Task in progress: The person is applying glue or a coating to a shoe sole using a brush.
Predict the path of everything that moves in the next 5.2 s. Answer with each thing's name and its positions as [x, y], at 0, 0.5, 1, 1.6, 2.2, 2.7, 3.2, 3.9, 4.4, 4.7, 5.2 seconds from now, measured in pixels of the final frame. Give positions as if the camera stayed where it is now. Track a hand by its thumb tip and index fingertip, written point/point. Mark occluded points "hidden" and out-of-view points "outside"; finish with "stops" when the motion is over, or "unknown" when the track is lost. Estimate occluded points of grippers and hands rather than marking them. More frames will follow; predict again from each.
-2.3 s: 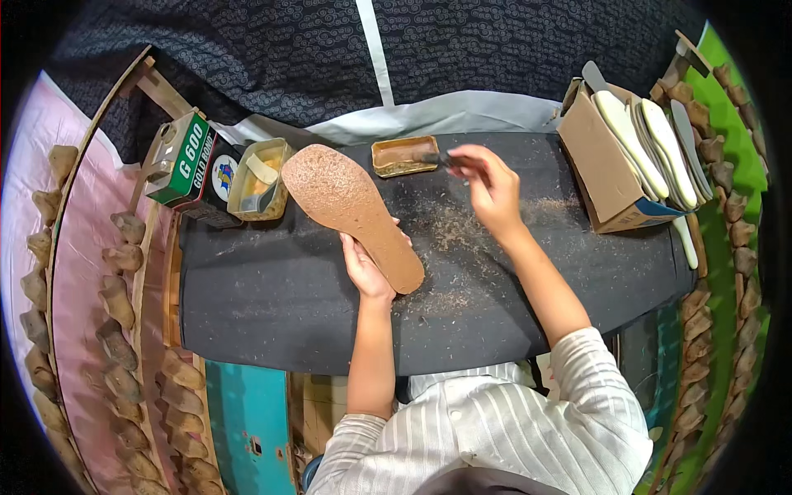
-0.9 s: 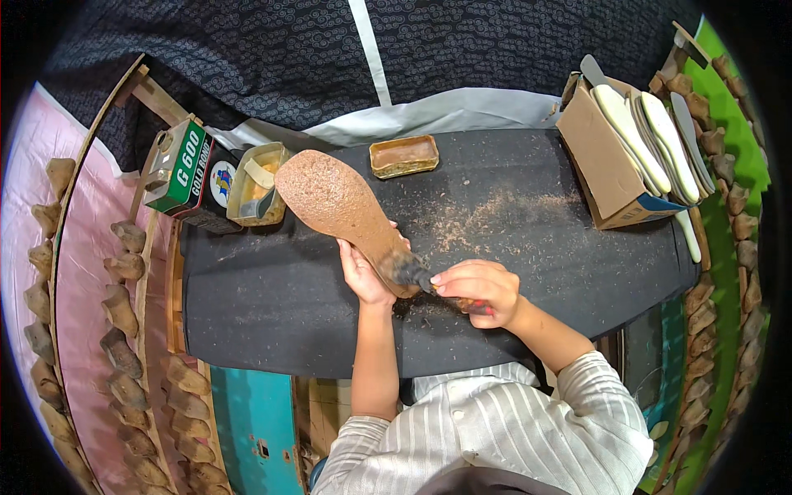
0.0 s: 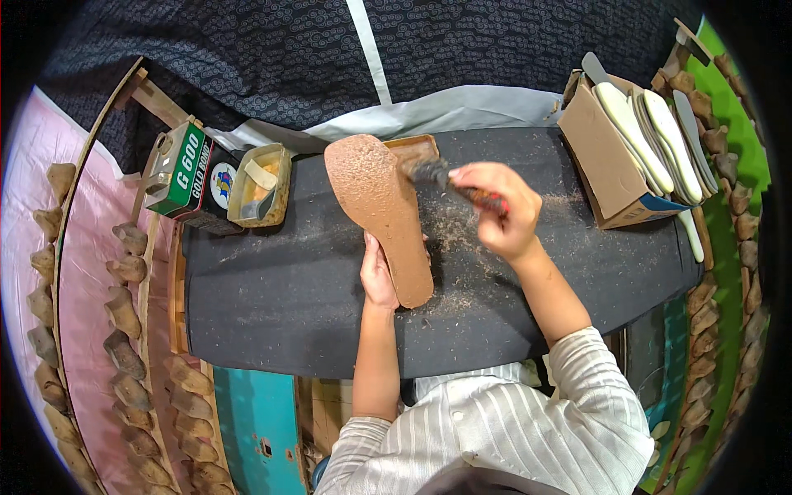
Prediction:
brown shoe sole: [386, 217] [372, 216] [371, 215] [386, 221] [392, 364] [413, 467] outside outside outside [390, 491] [398, 470]
red-handled glue brush: [455, 187] [424, 151] [431, 155] [422, 157] stops
left hand: [363, 233]/[400, 217] [348, 234]/[388, 218] [348, 233]/[386, 216] [359, 239]/[394, 221] [401, 381]/[384, 359] [423, 476]/[401, 462] outside outside outside outside [396, 490]/[386, 488]
right hand: [485, 200]/[463, 179] [442, 152]/[427, 143] [435, 164]/[440, 149] [428, 230]/[424, 204] [416, 368]/[403, 345] [432, 465]/[417, 452] outside/[442, 493] outside outside/[387, 491] [390, 471]/[388, 467] [401, 451]/[398, 435]

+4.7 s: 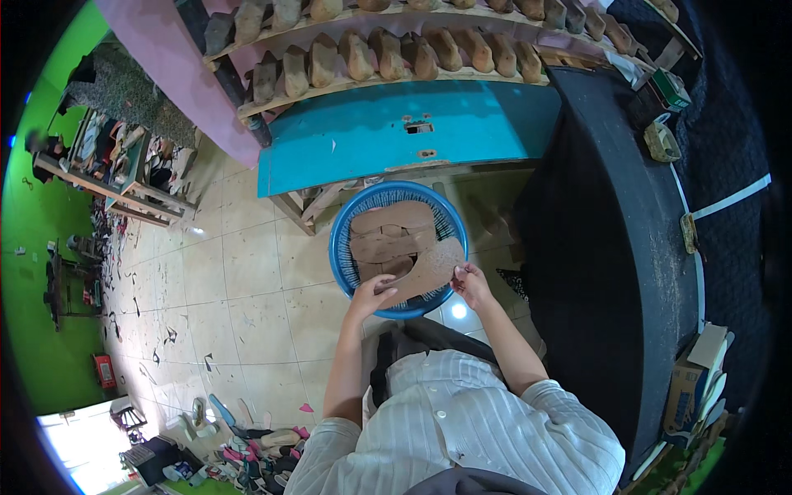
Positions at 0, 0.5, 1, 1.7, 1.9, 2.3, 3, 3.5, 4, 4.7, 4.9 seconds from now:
brown shoe sole: [422, 273] [416, 278] [404, 280] [405, 273] [405, 273] [405, 273] [405, 273] hidden hidden hidden hidden
brown shoe sole with grey back: [711, 418] [711, 418] [711, 418] [711, 418] [711, 418] [711, 418] [711, 418] [711, 418] [711, 416] [723, 381] [704, 346]
left hand: [396, 291]/[392, 277] [386, 282]/[385, 270] [376, 283]/[371, 274] [378, 280]/[375, 278] [385, 289]/[382, 286] [391, 306]/[389, 302] [588, 322]/[585, 318] [648, 352]/[654, 349] [680, 328]/[685, 325] [655, 335]/[660, 333] [639, 335]/[643, 334]
right hand: [454, 268]/[457, 265] [442, 276]/[453, 269] [427, 276]/[444, 270] [441, 281]/[445, 278] [461, 298]/[464, 296] [479, 363]/[483, 360] [625, 417]/[628, 417] [690, 424]/[694, 425] [699, 419]/[700, 429] [704, 423]/[706, 401] [691, 398]/[690, 374]

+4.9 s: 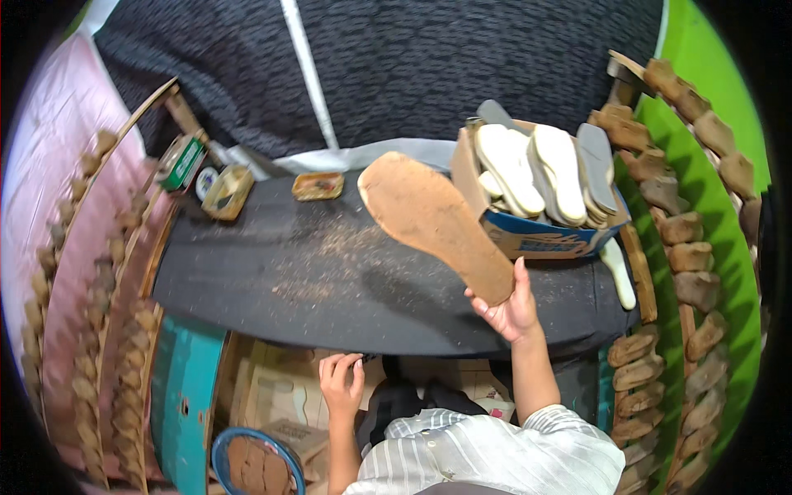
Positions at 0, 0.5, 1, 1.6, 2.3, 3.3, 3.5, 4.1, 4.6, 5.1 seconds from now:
red-handled glue brush: [324, 187] [324, 187] [324, 187] [326, 185] [255, 195] [251, 190] [246, 212] [253, 199] [256, 207] [254, 220]
brown shoe sole with grey back: [438, 225] [314, 304] [269, 238] [277, 232] hidden [283, 234] stops
left hand: [356, 364]/[357, 358] [309, 320]/[299, 299] [259, 241]/[256, 229] [261, 226]/[290, 224] unknown
right hand: [523, 254]/[475, 257] [381, 307]/[353, 322] [320, 261]/[306, 269] [342, 190]/[349, 184] [276, 218]/[277, 203] [275, 213]/[276, 199] [271, 230]/[270, 217] [279, 220]/[276, 207] [283, 227]/[278, 216] [285, 235]/[278, 225]

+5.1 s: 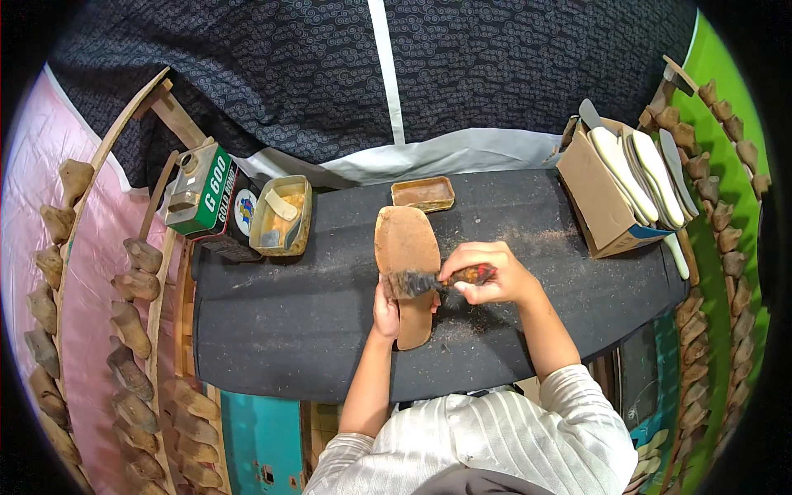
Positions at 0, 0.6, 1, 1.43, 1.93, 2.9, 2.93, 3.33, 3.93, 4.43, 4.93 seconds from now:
red-handled glue brush: [439, 280] [447, 228] [446, 231] [455, 220] [444, 189] [402, 274] [405, 278] [419, 308] [428, 276] [449, 262] [436, 192]
brown shoe sole with grey back: [408, 272] [408, 273] [408, 274] [403, 272] [393, 269] [389, 273] [388, 273] [387, 270] [397, 273] [393, 273] [387, 268]
left hand: [380, 273]/[428, 270] [378, 274]/[426, 271] [378, 274]/[426, 270] [369, 275]/[420, 269] [361, 276]/[414, 266] [353, 278]/[382, 256] [355, 278]/[383, 255] [356, 275]/[401, 261] [363, 277]/[398, 258] [363, 278]/[407, 264] [359, 276]/[405, 261]
right hand: [459, 284]/[447, 272] [466, 243]/[459, 228] [467, 242]/[460, 228] [480, 224]/[469, 217] [442, 192]/[449, 185] [412, 308]/[413, 279] [413, 311]/[414, 283] [425, 327]/[423, 307] [441, 298]/[434, 283] [464, 262]/[460, 253] [441, 194]/[443, 186]

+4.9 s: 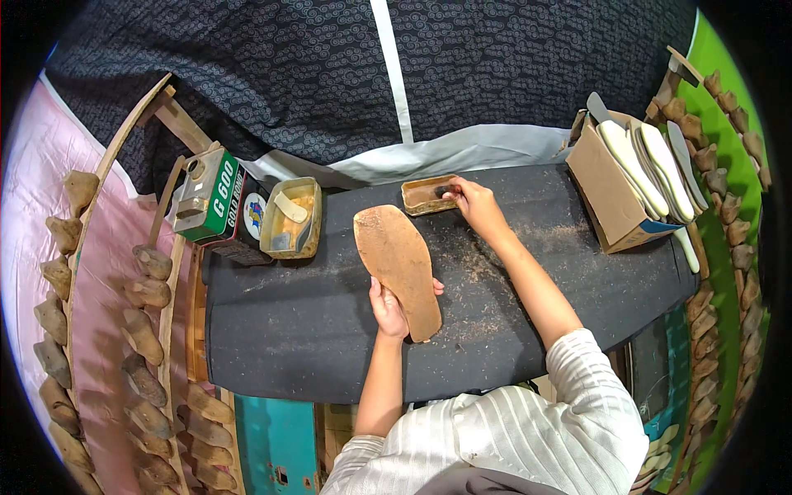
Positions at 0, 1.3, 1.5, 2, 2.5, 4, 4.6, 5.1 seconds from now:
red-handled glue brush: [447, 191] [426, 284] [421, 287] [433, 301] [438, 252] [451, 190] [451, 238] [448, 254]
left hand: [371, 277]/[417, 262] [370, 278]/[396, 256] [369, 277]/[396, 255] [370, 278]/[396, 254] [376, 279]/[421, 263] [373, 277]/[420, 262] [370, 278]/[415, 261] [367, 277]/[409, 254]
right hand: [452, 193]/[454, 184] [431, 304]/[423, 278] [432, 307]/[425, 281] [449, 302]/[433, 289] [447, 276]/[442, 251] [470, 203]/[458, 190] [472, 248]/[462, 235] [465, 269]/[455, 252]

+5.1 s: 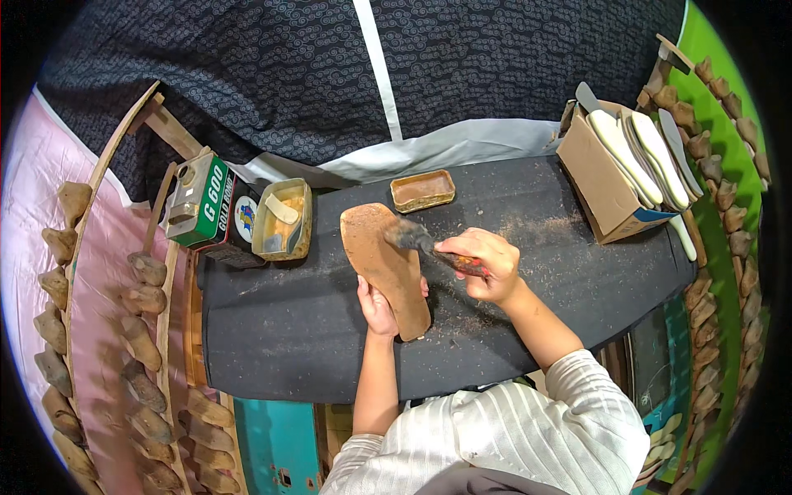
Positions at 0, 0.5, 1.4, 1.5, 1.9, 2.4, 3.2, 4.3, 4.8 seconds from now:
red-handled glue brush: [436, 250] [430, 255] [425, 265] [427, 283] [453, 209] [436, 186] [406, 305] [416, 306] [431, 334]
brown shoe sole with grey back: [389, 267] [390, 267] [375, 268] [374, 268] [370, 267] [374, 262] [375, 264] [368, 266] [361, 270]
left hand: [357, 276]/[399, 252] [358, 276]/[399, 252] [340, 277]/[374, 247] [339, 275]/[370, 246] [341, 275]/[375, 249] [347, 270]/[378, 245] [342, 275]/[385, 248] [341, 274]/[373, 248] [329, 277]/[356, 248]
right hand: [454, 265]/[442, 248] [453, 274]/[440, 257] [451, 279]/[432, 264] [447, 288]/[426, 276] [479, 219]/[459, 206] [453, 186]/[439, 176] [429, 314]/[409, 301] [438, 321]/[422, 309] [451, 342]/[433, 334]

